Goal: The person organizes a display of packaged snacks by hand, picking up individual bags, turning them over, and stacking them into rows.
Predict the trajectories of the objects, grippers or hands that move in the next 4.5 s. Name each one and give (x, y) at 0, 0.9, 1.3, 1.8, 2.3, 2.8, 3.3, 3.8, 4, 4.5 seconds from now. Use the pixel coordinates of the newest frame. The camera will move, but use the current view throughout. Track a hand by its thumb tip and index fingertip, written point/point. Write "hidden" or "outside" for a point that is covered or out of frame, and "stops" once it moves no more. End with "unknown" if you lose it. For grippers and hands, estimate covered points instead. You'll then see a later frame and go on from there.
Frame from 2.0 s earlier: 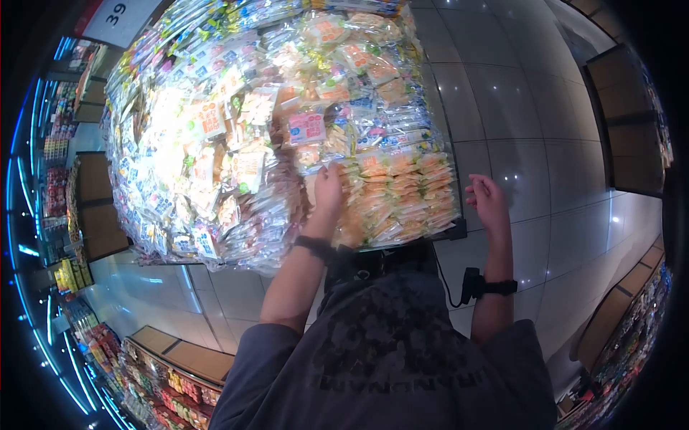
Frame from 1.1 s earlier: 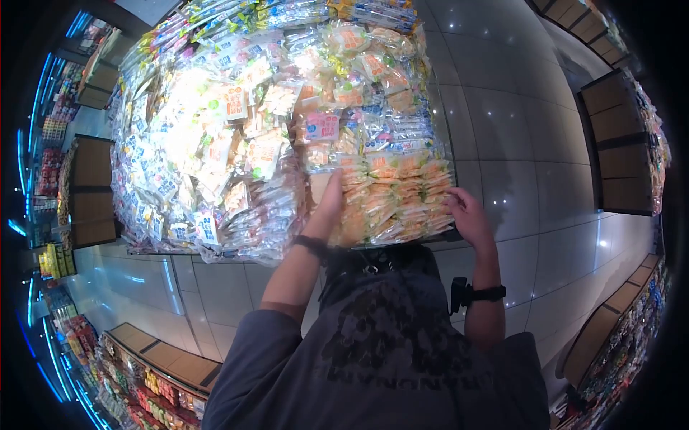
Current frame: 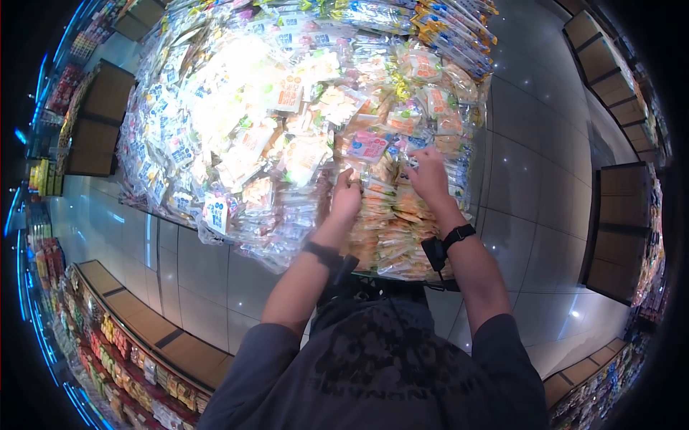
clear snack bag with pink label: (367, 146) (370, 162) (371, 140) (423, 166) stops
orange and white snack bag: hidden (387, 155) (410, 154) (463, 179) (400, 227) (335, 241) (345, 287) (346, 251) (360, 251) (344, 247)
orange and white snack bag: hidden hidden hidden hidden hidden hidden (347, 174) (369, 232) (367, 243) (345, 243)
left hand: (359, 180)/(353, 171) (357, 165)/(355, 162) (380, 154)/(350, 146) (396, 172)/(394, 150) (373, 222)/(368, 223) (323, 243)/(330, 228) (335, 281)/(331, 280) (332, 250)/(341, 240) (340, 250)/(349, 232) (344, 256)/(329, 237)
right hand: (404, 172)/(413, 154) (390, 168)/(389, 154) (424, 160)/(420, 146) (472, 192)/(473, 180) (414, 238)/(410, 217) (344, 209)/(338, 198) (348, 170)/(349, 166) (389, 239)/(389, 214) (376, 252)/(384, 237) (371, 212)/(374, 216)

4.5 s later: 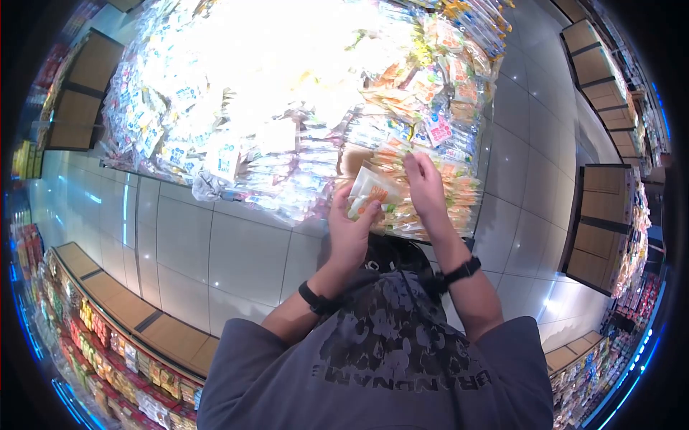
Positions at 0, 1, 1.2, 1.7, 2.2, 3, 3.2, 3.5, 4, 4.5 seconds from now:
orange and white snack bag: (372, 196) (369, 193) (384, 206) (391, 205) (387, 198) (349, 192) (346, 192) (341, 189) hidden hidden
orange and white snack bag: (376, 190) (371, 188) (390, 204) (398, 203) (419, 198) (389, 173) (365, 158) (359, 162) (352, 169) hidden
orange and white snack bag: hidden (415, 143) (409, 203) (403, 202) (431, 196) (395, 170) (368, 155) (362, 159) (355, 164) (360, 154)
left hand: (375, 203)/(356, 184) (363, 199)/(354, 181) (380, 201)/(375, 184) (400, 212)/(382, 182) (371, 202)/(365, 179) (359, 209)/(354, 194) (359, 219)/(350, 197) (360, 219)/(349, 207) (357, 222)/(349, 207) (365, 181)/(360, 151)
right hand: (403, 159)/(402, 166) (434, 133)/(428, 124) (426, 191)/(419, 179) (411, 197)/(418, 183) (430, 207)/(428, 190) (387, 183)/(393, 159) (362, 170)/(377, 150) (358, 175)/(357, 161) (365, 185)/(352, 159) (369, 188)/(358, 171)

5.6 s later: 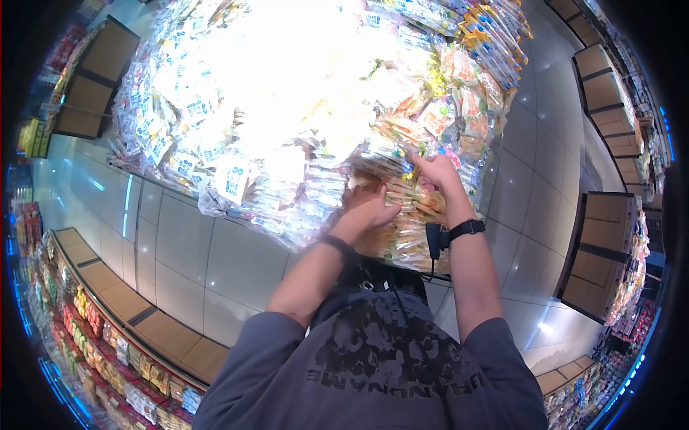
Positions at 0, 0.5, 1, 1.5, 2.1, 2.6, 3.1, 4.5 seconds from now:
orange and white snack bag: hidden hidden hidden (432, 164) (365, 185) (363, 183) (364, 180) hidden
orange and white snack bag: (403, 131) (403, 131) (403, 131) (403, 131) (403, 131) (403, 131) (399, 134) (365, 175)
left hand: (398, 207)/(384, 176) (401, 208)/(382, 182) (406, 215)/(386, 169) (406, 217)/(379, 177) (388, 228)/(364, 199) (370, 223)/(364, 214) (374, 205)/(371, 187) (381, 217)/(372, 199)
right hand: (410, 156)/(419, 175) (416, 142)/(416, 148) (429, 148)/(423, 149) (447, 170)/(447, 165) (389, 191)/(388, 178) (373, 197)/(374, 191) (404, 152)/(408, 136) (381, 182)/(373, 176)

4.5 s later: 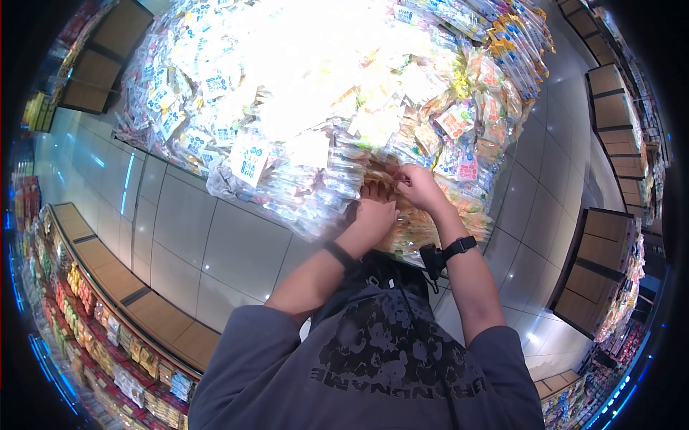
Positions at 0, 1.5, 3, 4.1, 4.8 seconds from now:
orange and white snack bag: (427, 139) (433, 144) (399, 155) hidden hidden
orange and white snack bag: hidden hidden hidden (408, 133) (385, 147)
left hand: (395, 212)/(387, 193) (395, 199)/(386, 176) (393, 188)/(390, 170) (396, 187)/(400, 176) (394, 193)/(390, 174)
right hand: (399, 177)/(392, 170) (447, 157)/(447, 149) (421, 156)/(415, 145) (422, 126)/(424, 120) (397, 164)/(395, 164)

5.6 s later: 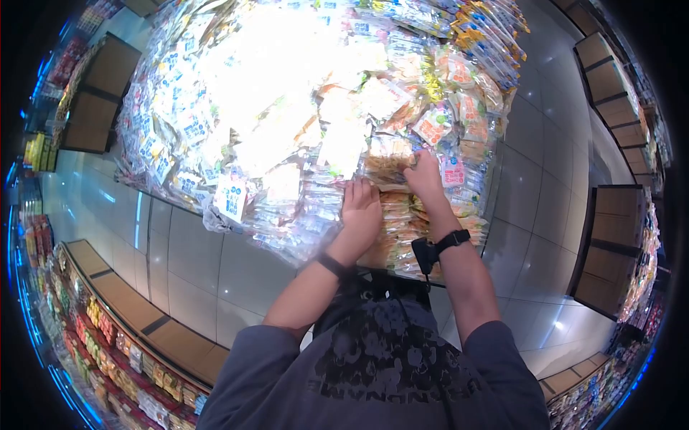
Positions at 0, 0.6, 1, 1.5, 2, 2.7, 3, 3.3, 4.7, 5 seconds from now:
orange and white snack bag: (433, 126) (433, 126) (433, 126) (414, 154) (424, 147) (405, 164) (394, 169) hidden hidden hidden
left hand: (374, 203)/(370, 184) (374, 196)/(373, 182) (373, 196)/(374, 181) (372, 209)/(379, 185) (376, 200)/(377, 176) (387, 200)/(384, 188) (388, 203)/(385, 187) (389, 211)/(384, 186) stops
right hand: (402, 166)/(418, 154) (387, 180)/(391, 147) (383, 171)/(398, 148) (425, 166)/(424, 147) (401, 190)/(393, 188) (418, 157)/(420, 144) (410, 169)/(401, 159) (408, 170)/(401, 167) (382, 160)/(384, 142) (399, 147)/(398, 131)

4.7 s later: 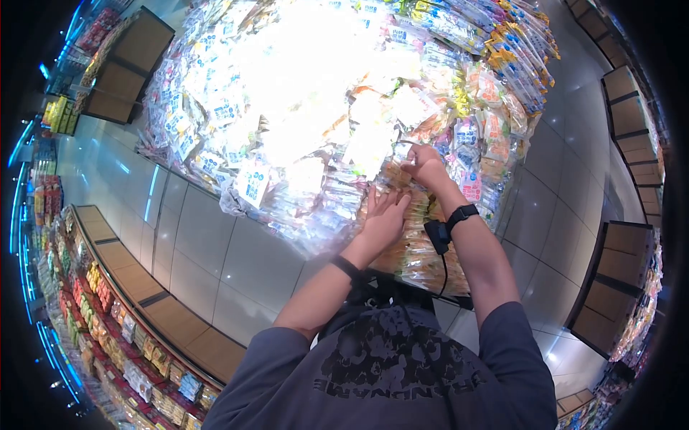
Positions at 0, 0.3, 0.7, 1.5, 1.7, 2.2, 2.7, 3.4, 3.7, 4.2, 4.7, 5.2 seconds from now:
orange and white snack bag: (399, 161) (412, 164) (407, 191) (404, 203) (407, 202) (415, 197) hidden hidden hidden hidden hidden hidden
orange and white snack bag: hidden hidden hidden hidden hidden hidden (493, 170) (493, 170) (491, 169) (505, 187) (394, 176) (394, 179)
left hand: (401, 217)/(408, 193) (403, 217)/(408, 193) (400, 211)/(399, 190) (404, 219)/(398, 190) (407, 216)/(400, 182) (411, 211)/(410, 172) (424, 183)/(425, 157) (440, 210)/(433, 183) (432, 219)/(427, 186) (429, 221)/(431, 189) (423, 224)/(422, 199) (424, 228)/(423, 202)
right hand: (404, 167)/(408, 150) (423, 156)/(424, 141) (411, 191)/(413, 187) (421, 224)/(411, 186) (419, 217)/(409, 188) (423, 202)/(419, 188) (503, 196)/(500, 190) (488, 204)/(493, 195) (491, 180)/(502, 175) (511, 191)/(512, 188) (405, 184)/(398, 178) (399, 174)/(400, 142)

